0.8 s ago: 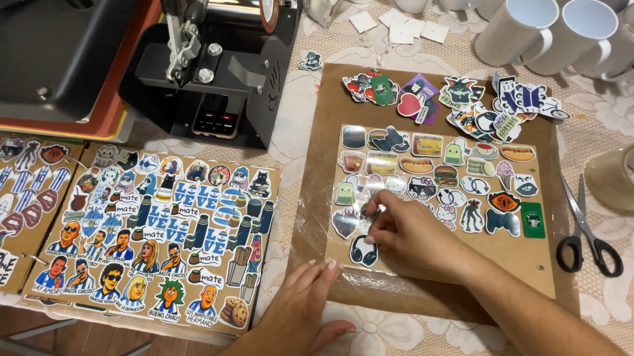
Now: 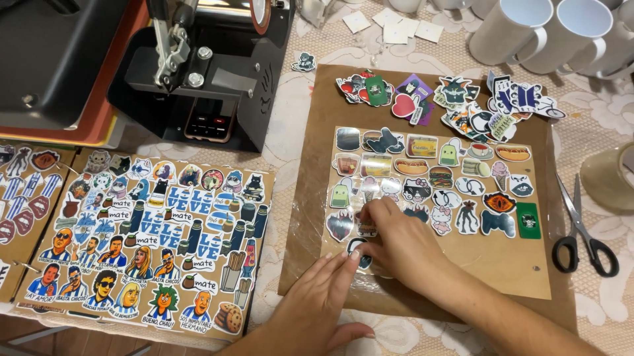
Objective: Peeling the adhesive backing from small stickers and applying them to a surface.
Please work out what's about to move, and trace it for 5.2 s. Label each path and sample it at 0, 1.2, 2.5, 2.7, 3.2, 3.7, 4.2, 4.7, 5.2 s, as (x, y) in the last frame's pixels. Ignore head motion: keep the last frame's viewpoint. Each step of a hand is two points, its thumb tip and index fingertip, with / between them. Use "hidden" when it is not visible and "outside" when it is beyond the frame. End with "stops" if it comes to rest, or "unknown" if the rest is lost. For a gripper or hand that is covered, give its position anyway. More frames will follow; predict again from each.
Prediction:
black-handled scissors: (579, 228) (587, 239) (502, 242) (498, 236) (445, 282) (447, 273) (416, 228) (515, 236) (559, 199)
small piece of clear tape: hidden (370, 222) (434, 245) (434, 251) (424, 242) (426, 238) (388, 196) hidden hidden
left hand: (372, 333)/(355, 261) (360, 225)/(370, 223) (426, 257)/(424, 211) (427, 257)/(425, 253) (416, 246)/(418, 237) (420, 254)/(422, 230) (379, 207)/(390, 188) (335, 219)/(316, 167) (302, 190)/(298, 156)
right hand: (362, 247)/(368, 222) (577, 262)/(598, 228) (439, 263)/(463, 258) (439, 258)/(460, 252) (407, 311)/(420, 291) (416, 282)/(427, 283) (428, 228)/(424, 234) (512, 255)/(514, 220) (405, 148)/(407, 127)

